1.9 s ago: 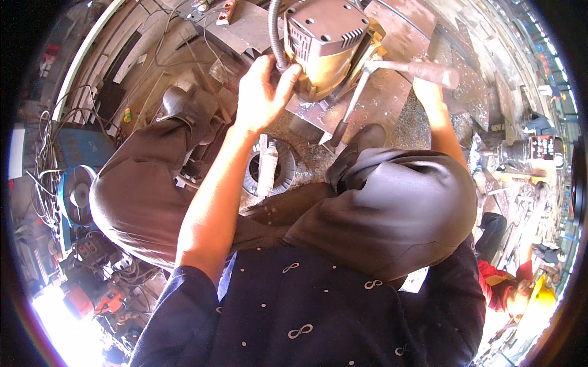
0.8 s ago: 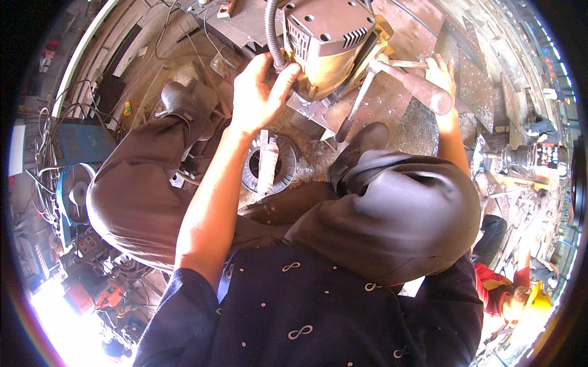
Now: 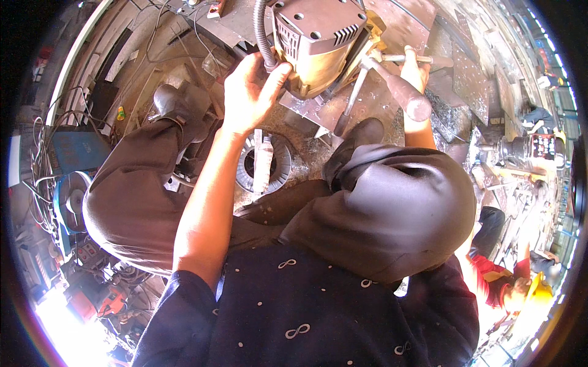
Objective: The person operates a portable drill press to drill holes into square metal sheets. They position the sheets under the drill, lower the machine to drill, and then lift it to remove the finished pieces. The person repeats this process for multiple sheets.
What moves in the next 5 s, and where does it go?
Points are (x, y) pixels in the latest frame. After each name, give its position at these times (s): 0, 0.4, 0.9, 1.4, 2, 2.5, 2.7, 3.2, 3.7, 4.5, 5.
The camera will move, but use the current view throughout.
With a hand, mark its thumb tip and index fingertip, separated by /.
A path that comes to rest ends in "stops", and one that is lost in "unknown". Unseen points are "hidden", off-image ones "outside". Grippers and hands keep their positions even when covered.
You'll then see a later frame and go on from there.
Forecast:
yellow portable magnetic drill press: (323, 50) (324, 49) (327, 50) (335, 51) (314, 45) (319, 47) (316, 46) (319, 46) (328, 50) (324, 42) (332, 43)
left hand: (287, 69)/(274, 54) (287, 70)/(275, 52) (291, 70)/(278, 58) (302, 72)/(287, 56) (298, 81)/(280, 58) (299, 84)/(280, 56) (298, 83)/(281, 55) (297, 83)/(277, 58) (293, 72)/(283, 50) (285, 64)/(275, 52) (295, 72)/(285, 59)
right hand: (380, 56)/(410, 50) (376, 62)/(405, 51) (388, 55)/(404, 49) (415, 67)/(416, 74) (320, 166)/(324, 138) (330, 173)/(331, 141) (315, 163)/(335, 144) (321, 169)/(332, 145) (302, 147)/(333, 135) (295, 114)/(313, 103) (304, 125)/(321, 105)

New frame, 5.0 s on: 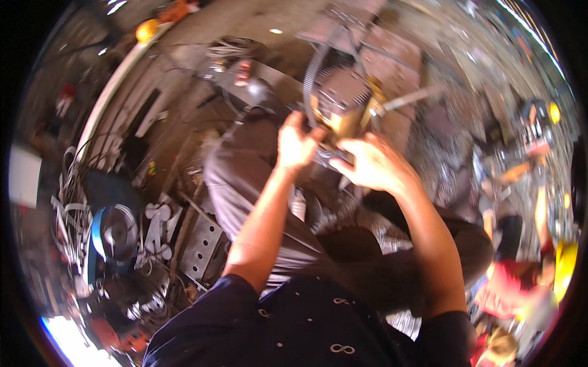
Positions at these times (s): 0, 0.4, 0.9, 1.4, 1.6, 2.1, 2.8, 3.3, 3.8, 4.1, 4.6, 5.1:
yellow portable magnetic drill press: (345, 106) (341, 108) (334, 108) (332, 111) (323, 105) (325, 108) (340, 107) (324, 100) (320, 103) (331, 108) (339, 96) (366, 114)
left hand: (323, 129)/(313, 121) (314, 128)/(307, 116) (304, 140)/(296, 125) (292, 124)/(287, 117) (297, 117)/(294, 109) (287, 107)/(288, 100) (316, 122)/(309, 107) (312, 112)/(303, 100) (312, 113)/(303, 100) (315, 118)/(305, 107) (296, 73)/(298, 69) (345, 125)/(335, 114)
right hand: (337, 163)/(345, 150) (332, 173)/(343, 165) (338, 183)/(341, 179) (299, 154)/(307, 153) (282, 137)/(301, 139) (279, 140)/(283, 137) (434, 61)/(436, 59) (380, 130)/(374, 120) (379, 126)/(372, 126) (391, 120)/(401, 109) (411, 154)/(417, 152) (435, 125)/(438, 121)

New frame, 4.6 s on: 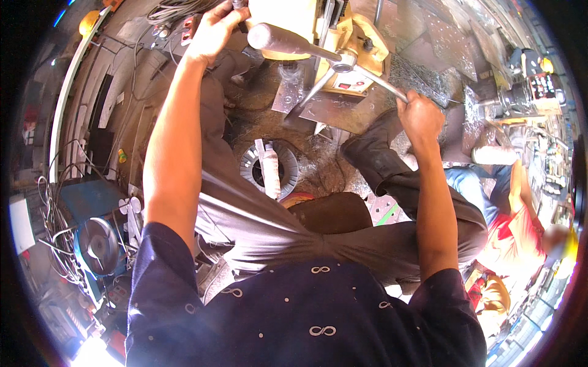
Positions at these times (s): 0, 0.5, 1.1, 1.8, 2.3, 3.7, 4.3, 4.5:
yellow portable magnetic drill press: (303, 32) (342, 52) (354, 59) (361, 62) (353, 66) (347, 66) (355, 66) (352, 70)
left hand: (241, 12)/(246, 8) (309, 68)/(295, 55) (326, 70)/(303, 56) (332, 81)/(313, 65) (327, 86)/(308, 73) (322, 85)/(307, 67) (326, 87)/(311, 70) (322, 86)/(307, 70)
right hand: (402, 100)/(409, 97) (431, 66)/(434, 62) (437, 66)/(445, 58) (423, 77)/(430, 73) (401, 76)/(430, 64) (412, 58)/(395, 56) (428, 61)/(424, 63) (483, 132)/(448, 81)

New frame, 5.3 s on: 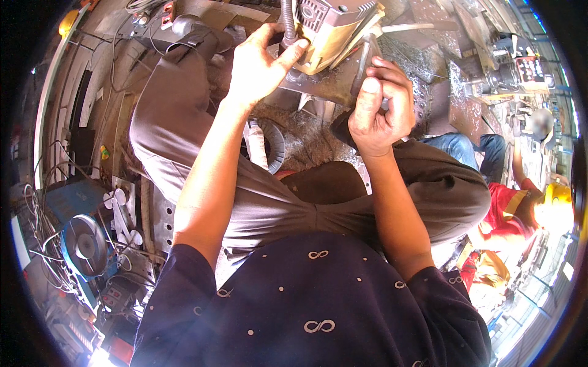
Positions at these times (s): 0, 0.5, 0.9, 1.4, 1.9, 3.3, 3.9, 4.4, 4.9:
yellow portable magnetic drill press: (333, 32) (334, 34) (333, 35) (334, 35) (335, 36) (333, 40) (330, 40) (326, 23) (302, 5)
left hand: (306, 47)/(287, 31) (303, 47)/(287, 33) (302, 45)/(288, 33) (306, 47)/(288, 32) (308, 47)/(289, 32) (305, 46)/(288, 32) (311, 38)/(289, 27) (312, 23)/(298, 9) (288, 14)/(276, 1)
right hand: (371, 77)/(373, 84) (361, 79)/(369, 87) (360, 79)/(367, 89) (358, 81)/(364, 91) (354, 87)/(362, 94) (349, 91)/(356, 99) (452, 33)/(444, 32) (385, 51)/(383, 51) (352, 64)/(357, 44)

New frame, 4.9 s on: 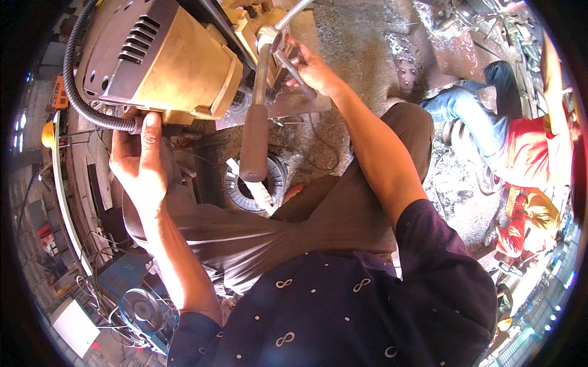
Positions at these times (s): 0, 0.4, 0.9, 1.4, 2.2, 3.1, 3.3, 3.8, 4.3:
yellow portable magnetic drill press: (188, 60) (205, 65) (223, 55) (235, 45) (220, 33) (230, 39) (232, 38) (227, 37) (226, 32)
left hand: (151, 114)/(143, 102) (161, 111)/(151, 100) (167, 97)/(162, 85) (184, 85)/(172, 71) (166, 60)/(163, 49) (181, 66)/(176, 56) stops
right hand: (293, 68)/(290, 42) (296, 55)/(301, 54) (352, 20)/(363, 14) outside outside (356, 1)/outside (349, 2)/outside outside outside

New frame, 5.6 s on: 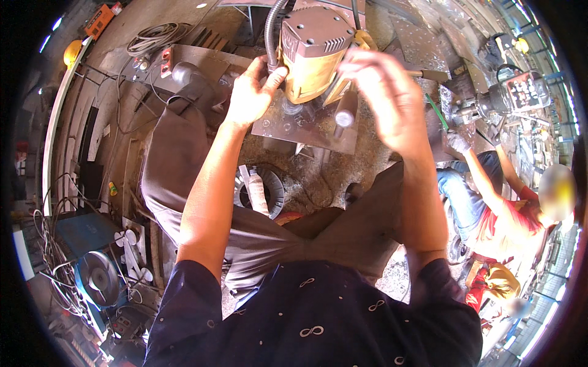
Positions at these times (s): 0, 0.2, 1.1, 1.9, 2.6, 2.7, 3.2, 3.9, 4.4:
right hand: (358, 75)/(352, 57) (286, 150)/(292, 122) (292, 154)/(313, 141) (291, 156)/(310, 141) (288, 156)/(306, 143) (287, 157)/(307, 143) (286, 158)/(304, 144) (283, 155)/(296, 142) (436, 46)/(437, 35)

